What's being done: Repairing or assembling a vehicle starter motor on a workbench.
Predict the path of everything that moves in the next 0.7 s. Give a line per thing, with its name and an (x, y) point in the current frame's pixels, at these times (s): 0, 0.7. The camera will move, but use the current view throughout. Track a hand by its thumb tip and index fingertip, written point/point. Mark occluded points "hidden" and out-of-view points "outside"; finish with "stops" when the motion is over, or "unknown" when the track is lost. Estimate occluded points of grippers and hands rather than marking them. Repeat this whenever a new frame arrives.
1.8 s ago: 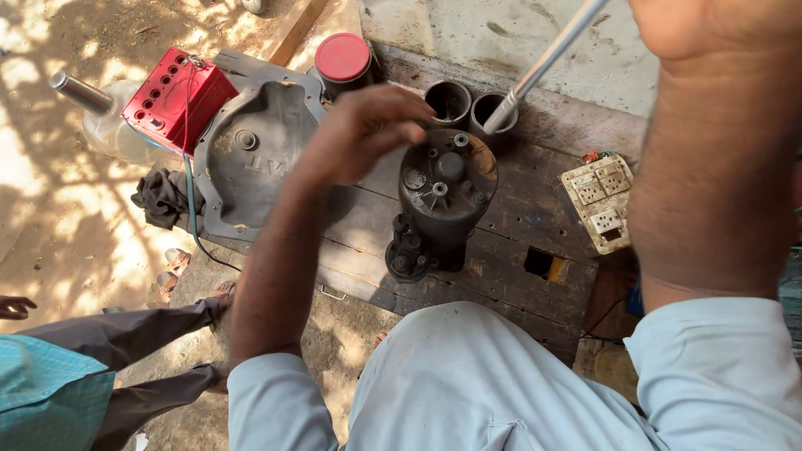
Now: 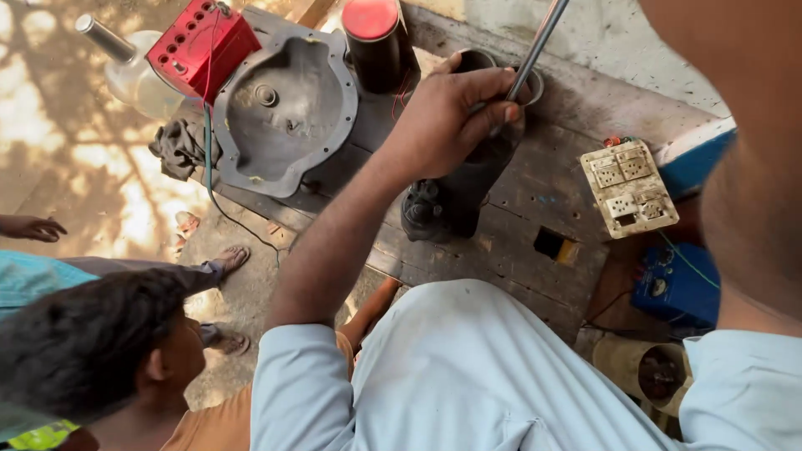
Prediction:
T-handle socket wrench: (536, 48) (551, 22)
left hand: (515, 109)/(515, 107) (465, 201)/(416, 85)
right hand: outside/(577, 0) (735, 61)/(677, 91)

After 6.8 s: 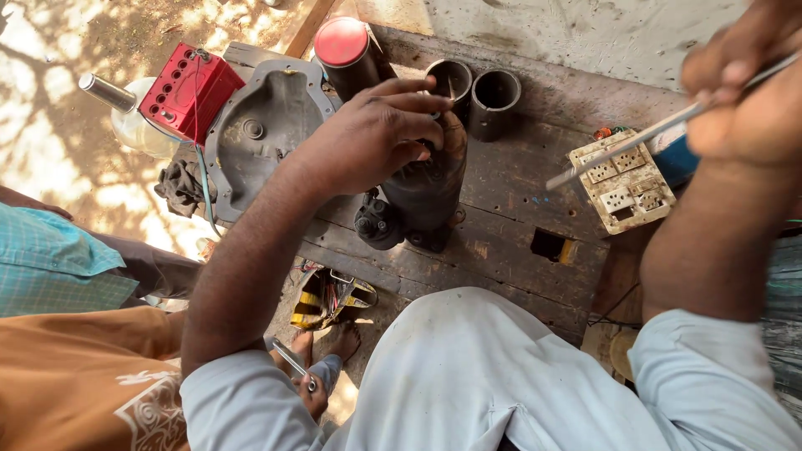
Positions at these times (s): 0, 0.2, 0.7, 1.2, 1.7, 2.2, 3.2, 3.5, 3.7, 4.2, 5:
T-handle socket wrench: hidden (645, 153) (577, 180) (562, 262) (513, 269) stops
small black motor end cap: hidden (424, 140) (344, 168) (303, 183) (303, 183) (303, 183) (303, 183) (303, 183) (303, 183) (303, 183) hidden
wooden tool drawer: hidden hidden hidden hidden hidden hidden hidden hidden hidden (360, 304) (387, 308)
left hand: (423, 162)/(433, 148) (428, 156)/(435, 136) (340, 111)/(339, 101) (296, 162)/(283, 156) (345, 262)/(329, 246) (376, 302)/(365, 298) (408, 318)/(367, 266) (373, 288)/(361, 274) (365, 296)/(364, 297) (373, 372)/(356, 396) (379, 343)/(373, 344)

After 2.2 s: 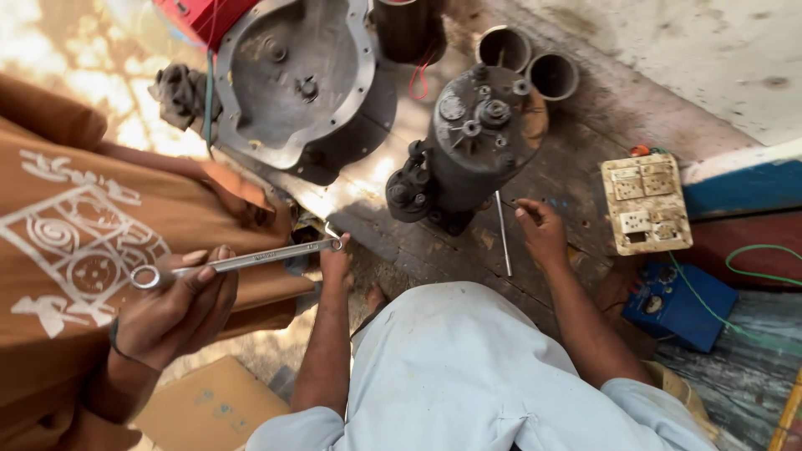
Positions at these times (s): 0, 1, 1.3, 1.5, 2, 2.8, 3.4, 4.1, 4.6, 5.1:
wooden tool drawer: hidden hidden hidden hidden (332, 230) (354, 250) (323, 244) (308, 234) (311, 227) (311, 227)
left hand: (348, 233)/(337, 227) (384, 232)/(355, 174) (352, 207)/(343, 193) (338, 225)/(336, 226) (336, 277)/(313, 295) (339, 275)/(333, 276) (352, 300)/(347, 298) (436, 145)/(431, 140) (453, 161)/(453, 158) (318, 217)/(309, 230)
right hand: (519, 210)/(520, 202) (496, 120)/(461, 88) (548, 116)/(531, 62) (610, 176)/(610, 150) (565, 269)/(561, 245) (463, 269)/(453, 246) (480, 262)/(471, 243) (462, 261)/(454, 242) (481, 269)/(505, 226) (437, 256)/(437, 237)

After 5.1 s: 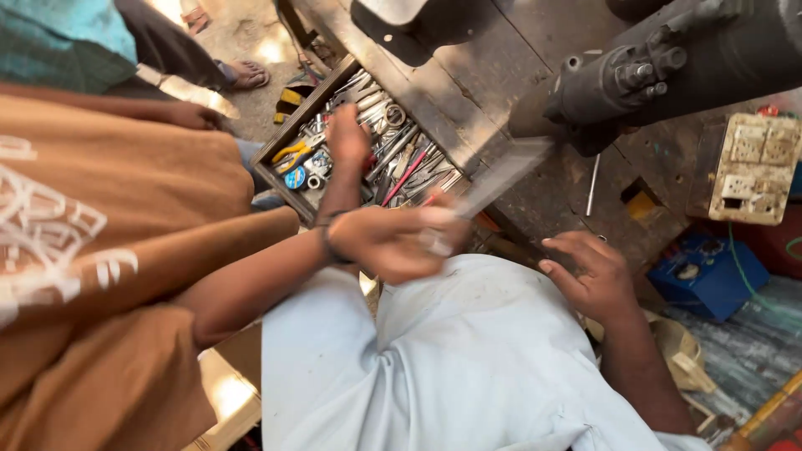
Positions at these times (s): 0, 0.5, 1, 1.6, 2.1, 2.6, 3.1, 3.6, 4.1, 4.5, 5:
dark metal pliers: hidden hidden (349, 156) (493, 245) (605, 252) (601, 246) (611, 244) (610, 247) (613, 249) (616, 251) (598, 230)
left hand: (440, 199)/(427, 212) (319, 116)/(323, 105) (357, 170)/(343, 168) (459, 254)/(457, 234) (384, 221)/(379, 211) (404, 222)/(401, 217) (366, 161)/(359, 151) (356, 166)/(344, 157) (343, 151)/(320, 162) (329, 140)/(327, 140) (364, 215)/(348, 203)
right hand: (542, 265)/(548, 243) (524, 275)/(534, 252) (509, 267)/(512, 244) (512, 262)/(517, 248) (588, 274)/(590, 277) (587, 265)/(587, 267) (594, 263)/(594, 264) (594, 265)/(594, 267) (595, 269)/(596, 271) (598, 269)/(598, 271) (585, 251)/(586, 253)

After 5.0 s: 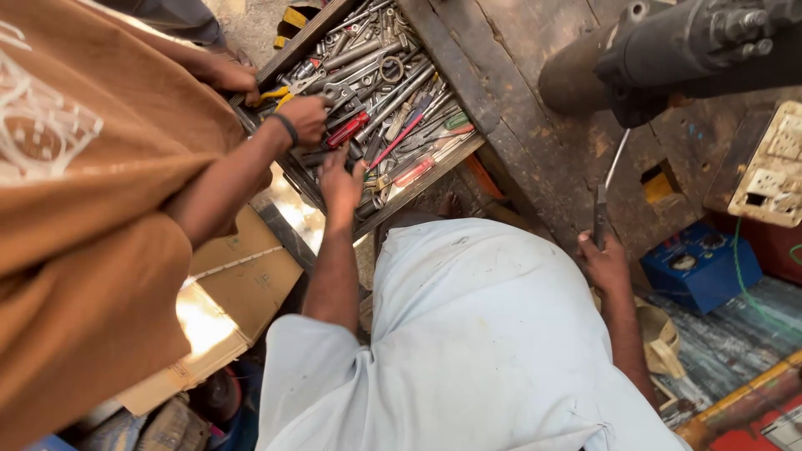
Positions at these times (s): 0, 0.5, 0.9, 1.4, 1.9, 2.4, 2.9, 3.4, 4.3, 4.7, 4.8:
dark metal pliers: (599, 217) (562, 205) (569, 202) (562, 209) (552, 239) (574, 252) outside outside outside outside outside
flat steel chisel: hidden hidden hidden hidden (672, 202) outside outside outside outside outside outside
left hand: (361, 162)/(345, 147) (357, 182)/(345, 180) (335, 167)/(322, 160) (319, 153)/(331, 147) (713, 186)/(772, 151) outside outside outside outside outside outside
right hand: (580, 236)/(581, 239) (554, 225)/(561, 222) (561, 222)/(567, 221) (555, 226)/(560, 223) (541, 248)/(543, 246) (557, 262)/(556, 260) (800, 269)/(799, 241) outside outside outside outside

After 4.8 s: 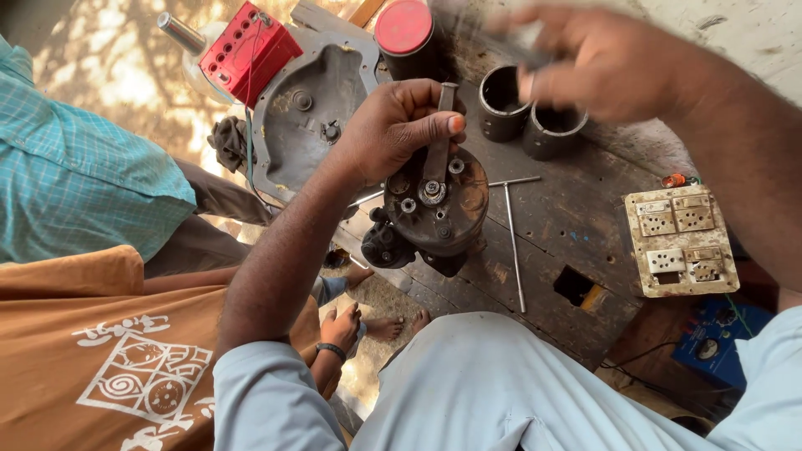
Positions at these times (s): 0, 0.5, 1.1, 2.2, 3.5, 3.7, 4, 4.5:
dark metal pliers: (501, 38) (536, 41) (529, 49) (474, 41) (531, 46) (589, 79) (547, 186) (531, 199)
flat steel chisel: (440, 133) (434, 130) (402, 139) (416, 127) (388, 113) (367, 81) hidden hidden
left hand: (460, 123)/(456, 120) (447, 124)/(444, 115) (413, 150)/(409, 125) (416, 121)/(421, 107) (390, 105)/(394, 92) (370, 74)/(372, 64) (528, 151)/(525, 104) (638, 352)/(666, 319)
right hand: (532, 96)/(518, 66) (553, 99)/(515, 34) (555, 109)/(535, 57) (519, 91)/(523, 41) (548, 102)/(555, 75) (591, 150)/(577, 72) (547, 234)/(556, 191) (520, 228)/(536, 199)

